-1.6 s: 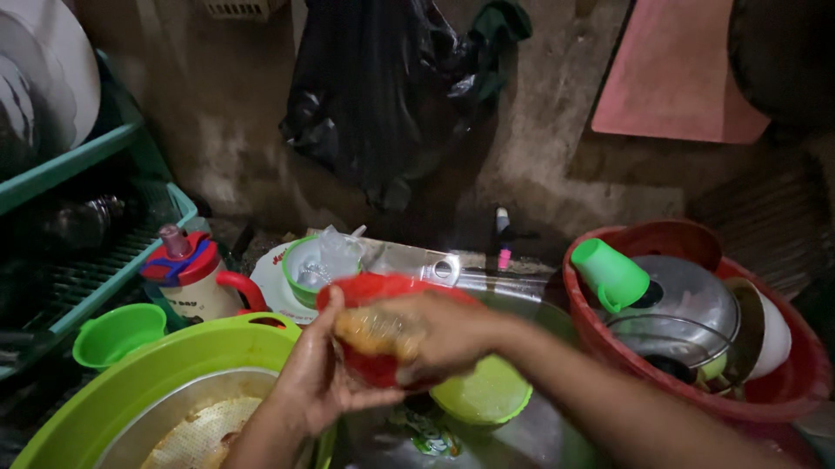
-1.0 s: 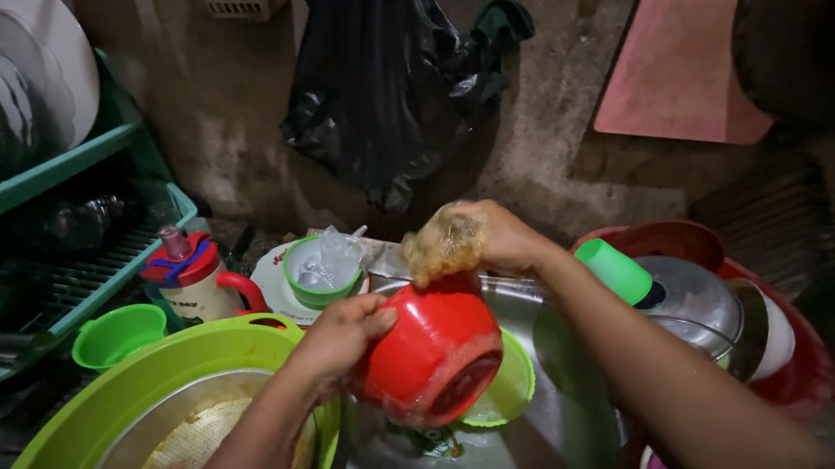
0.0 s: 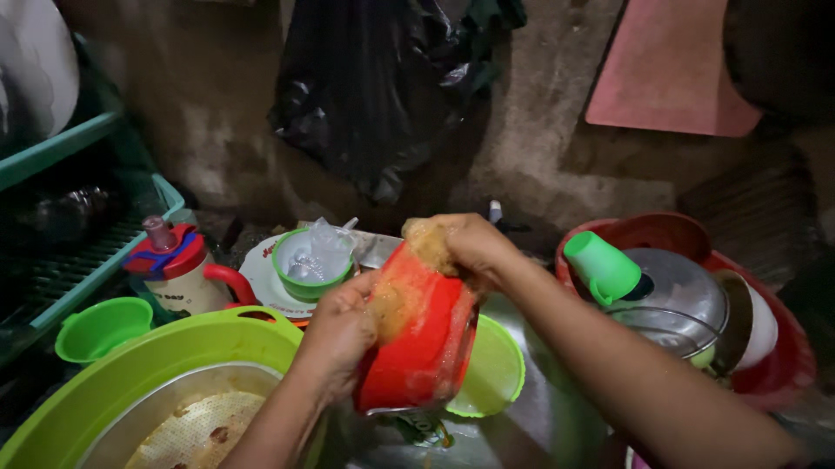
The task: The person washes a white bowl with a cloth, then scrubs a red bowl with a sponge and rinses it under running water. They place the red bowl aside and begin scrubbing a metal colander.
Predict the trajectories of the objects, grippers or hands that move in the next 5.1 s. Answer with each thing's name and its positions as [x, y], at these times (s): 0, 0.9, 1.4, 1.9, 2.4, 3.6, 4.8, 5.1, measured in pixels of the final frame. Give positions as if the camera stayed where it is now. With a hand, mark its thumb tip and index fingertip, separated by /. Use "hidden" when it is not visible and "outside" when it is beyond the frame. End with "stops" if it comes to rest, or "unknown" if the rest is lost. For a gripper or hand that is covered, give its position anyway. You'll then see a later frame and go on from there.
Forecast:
red plastic bowl: [417, 332] [416, 341] [411, 354] [408, 365] [411, 357] [426, 342] stops
soapy yellow-brown sponge: [431, 244] [429, 256] [408, 270] [413, 283] [435, 271] [465, 262] [463, 263] [461, 271]
left hand: [390, 323]/[412, 274] [384, 318]/[403, 281] [379, 326]/[401, 290] [381, 318]/[402, 291] [378, 318]/[398, 291] [378, 294]/[389, 289] [379, 287]/[399, 279] [387, 281]/[401, 286]
right hand: [415, 238]/[407, 239] [419, 255]/[397, 246] [410, 274]/[392, 269] [404, 281]/[397, 278] [410, 266]/[403, 264] [438, 253]/[433, 257] [437, 252]/[433, 254] [436, 261]/[436, 263]

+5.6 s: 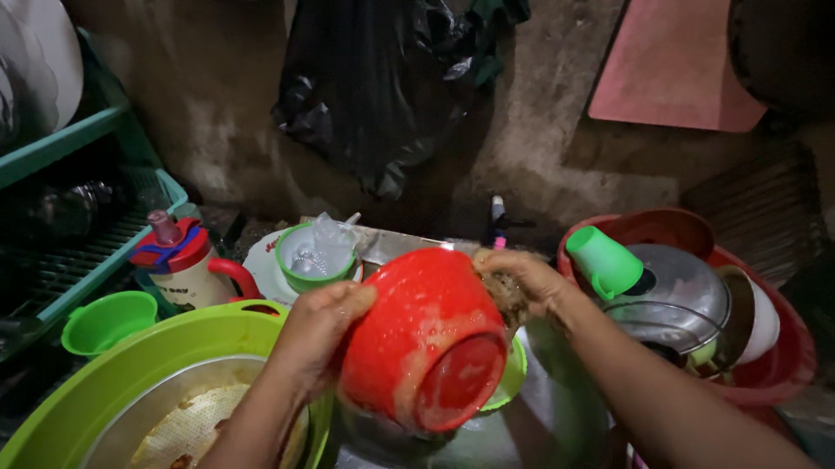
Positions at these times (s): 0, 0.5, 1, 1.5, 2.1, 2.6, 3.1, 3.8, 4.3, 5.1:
red plastic bowl: [425, 340] [425, 333] [425, 346] [429, 356] [420, 328] [409, 319] [415, 343] [369, 305] [367, 317] [406, 347]
soapy yellow-brown sponge: [505, 294] [485, 266] [470, 277] [492, 284] [492, 273] [505, 290] [467, 264] [401, 262] [370, 269] [418, 253]
left hand: [372, 289]/[381, 294] [377, 267]/[389, 278] [390, 275]/[398, 288] [396, 298]/[406, 307] [358, 278]/[373, 284] [330, 276]/[352, 274] [382, 279]/[405, 284] [310, 274]/[329, 263] [309, 271]/[328, 265] [365, 271]/[381, 286]
right hand: [484, 264]/[475, 268] [456, 248]/[453, 252] [452, 264]/[451, 267] [462, 270]/[456, 275] [465, 251]/[453, 253] [479, 257]/[465, 258] [448, 253]/[435, 254] [389, 325]/[379, 294] [369, 308]/[364, 303] [392, 217]/[378, 236]

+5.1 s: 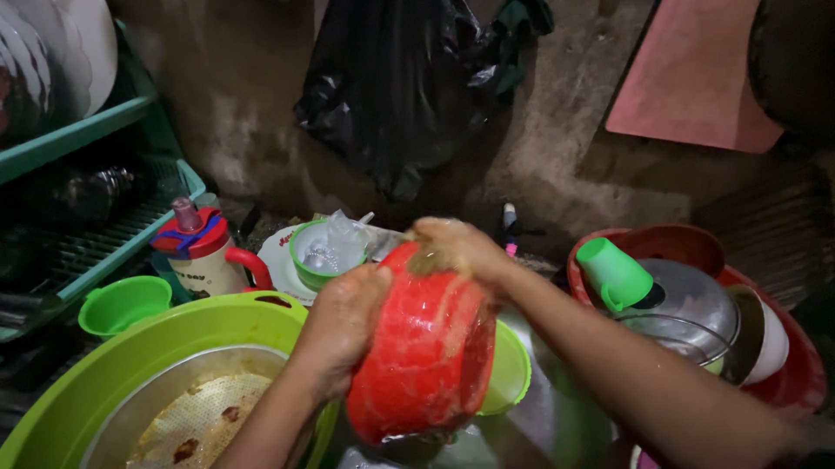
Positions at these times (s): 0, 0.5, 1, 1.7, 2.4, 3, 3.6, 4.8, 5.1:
red plastic bowl: [423, 344] [410, 296] [405, 316] [412, 298] [445, 313] [439, 321] [423, 330] [409, 394] [396, 360]
soapy yellow-brown sponge: [434, 253] [522, 296] [459, 343] [403, 328] [376, 279] [373, 293] [396, 350] [452, 395] [449, 361]
left hand: [385, 268]/[400, 283] [322, 254]/[348, 277] [357, 272]/[386, 302] [365, 311]/[377, 288] [390, 304]/[397, 286] [391, 306]/[379, 291] [397, 319]/[377, 305] [300, 385]/[287, 382] [321, 343]/[305, 350]
right hand: [411, 216]/[395, 234] [548, 242]/[468, 256] [473, 370]/[455, 352] [416, 347]/[407, 326] [385, 298]/[383, 275] [376, 318]/[381, 284] [376, 370]/[369, 365] [432, 395]/[427, 395] [433, 368]/[423, 358]

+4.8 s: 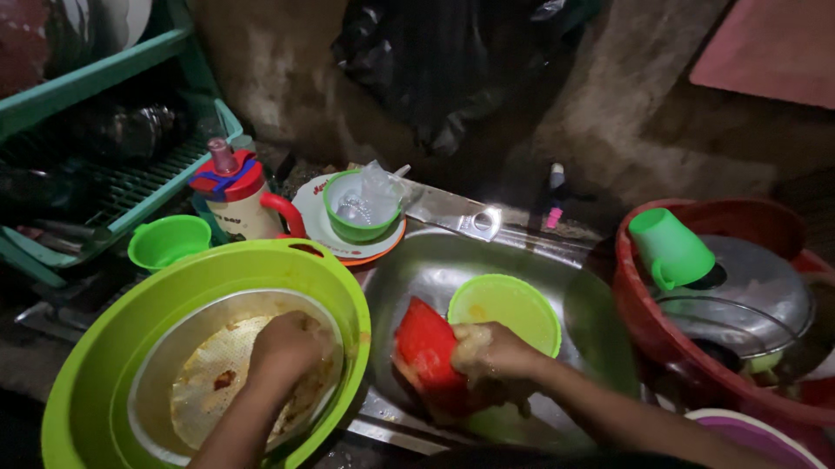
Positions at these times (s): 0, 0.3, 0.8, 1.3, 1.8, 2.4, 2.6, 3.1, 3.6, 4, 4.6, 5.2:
red plastic bowl: [433, 354] [423, 322] [461, 314] [461, 313] [467, 298] [510, 276] [518, 265] [518, 266] [531, 273] [534, 266] [540, 267] [539, 276]
soapy yellow-brown sponge: [478, 358] [478, 327] [527, 333] outside [707, 463] [707, 463] [707, 463] [707, 463] [707, 463] [707, 463] [707, 463] hidden
left hand: [325, 336]/[312, 332] [346, 298]/[330, 303] [440, 312]/[457, 309] [437, 324]/[433, 296] [438, 317]/[446, 290] [479, 290]/[501, 269] [488, 280]/[513, 259] [494, 278]/[513, 262] [488, 291]/[502, 275] [495, 280]/[514, 272] [501, 278]/[515, 273] [498, 288]/[498, 267]
right hand: [457, 358]/[451, 357] [462, 333]/[450, 321] [525, 359]/[512, 341] outside [581, 247]/[586, 244] [562, 198]/[573, 204] [564, 199]/[573, 206] [544, 259]/[554, 271] [498, 303]/[500, 298] [585, 212]/[584, 218] [594, 203]/[592, 200] [495, 298]/[491, 286]

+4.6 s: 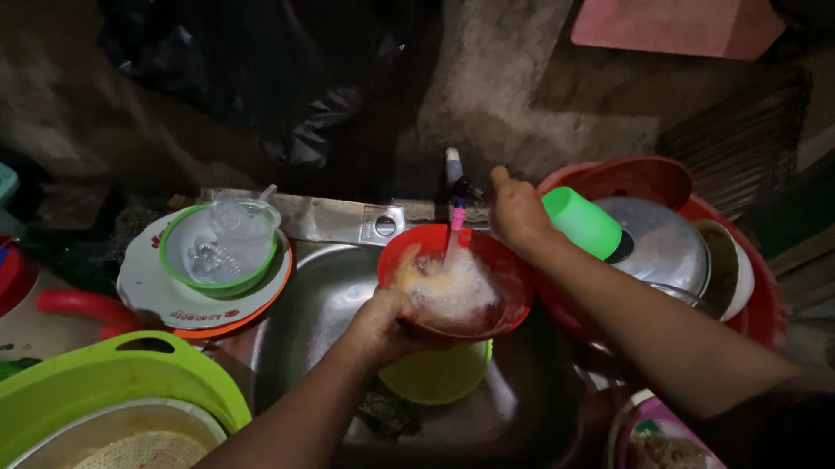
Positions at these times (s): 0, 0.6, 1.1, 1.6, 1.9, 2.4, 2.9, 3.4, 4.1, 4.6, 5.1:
red plastic bowl: [454, 283] [456, 293] [432, 294] [390, 282] [431, 287] [451, 292] [429, 272] [465, 276] [427, 337] [435, 346] [436, 319]
left hand: [410, 315]/[429, 292] [410, 325]/[409, 288] [390, 320]/[410, 307] [404, 258]/[371, 226] [429, 292]/[418, 280] [409, 271]/[408, 266] [381, 291]/[386, 291] [441, 259]/[444, 255] [376, 284]/[397, 319] [412, 386]/[412, 353] [415, 391]/[406, 369]
right hand: [498, 190]/[496, 186] [418, 317]/[411, 304] [392, 344]/[380, 328] [434, 281]/[424, 263] [484, 297]/[463, 294] [512, 291]/[489, 281] [493, 282]/[471, 277] [497, 318]/[489, 310] [445, 324]/[443, 314] [409, 375]/[407, 370] [445, 321]/[447, 320]

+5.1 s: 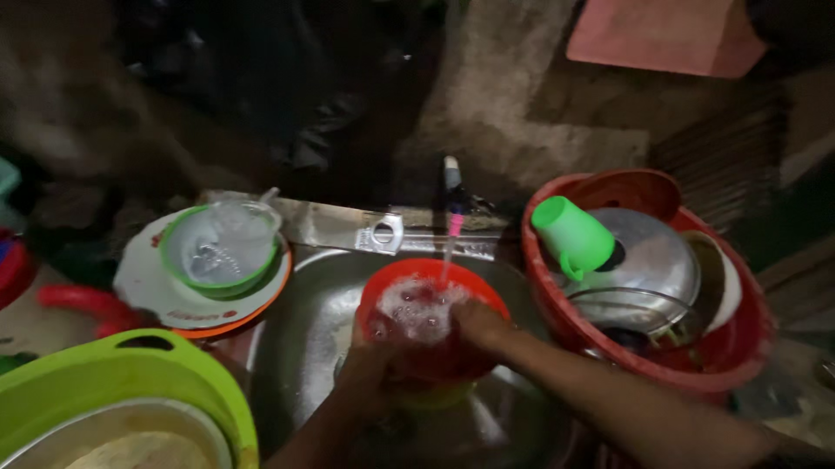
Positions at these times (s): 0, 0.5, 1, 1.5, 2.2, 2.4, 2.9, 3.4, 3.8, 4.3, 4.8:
red plastic bowl: [433, 319] [421, 313] [408, 309] [367, 292] [451, 296] [465, 295] [435, 308] [397, 280] [420, 291] [405, 287] [406, 290]
left hand: [413, 390]/[404, 368] [383, 349]/[361, 302] [363, 327]/[357, 304] [329, 264]/[299, 260] [443, 292]/[403, 263] [438, 282]/[406, 268] [361, 283]/[379, 303] [315, 272]/[351, 269] [369, 311]/[389, 311] [362, 316]/[367, 303] [373, 318]/[357, 291]
right hand: [442, 321]/[443, 320] [399, 329]/[406, 327] [376, 381]/[368, 376] [402, 265]/[387, 261] [505, 306]/[487, 297] [514, 304]/[494, 292] [489, 296]/[469, 287] [454, 258]/[433, 267] [484, 220]/[468, 225] [458, 262]/[443, 268] [453, 264]/[452, 253]

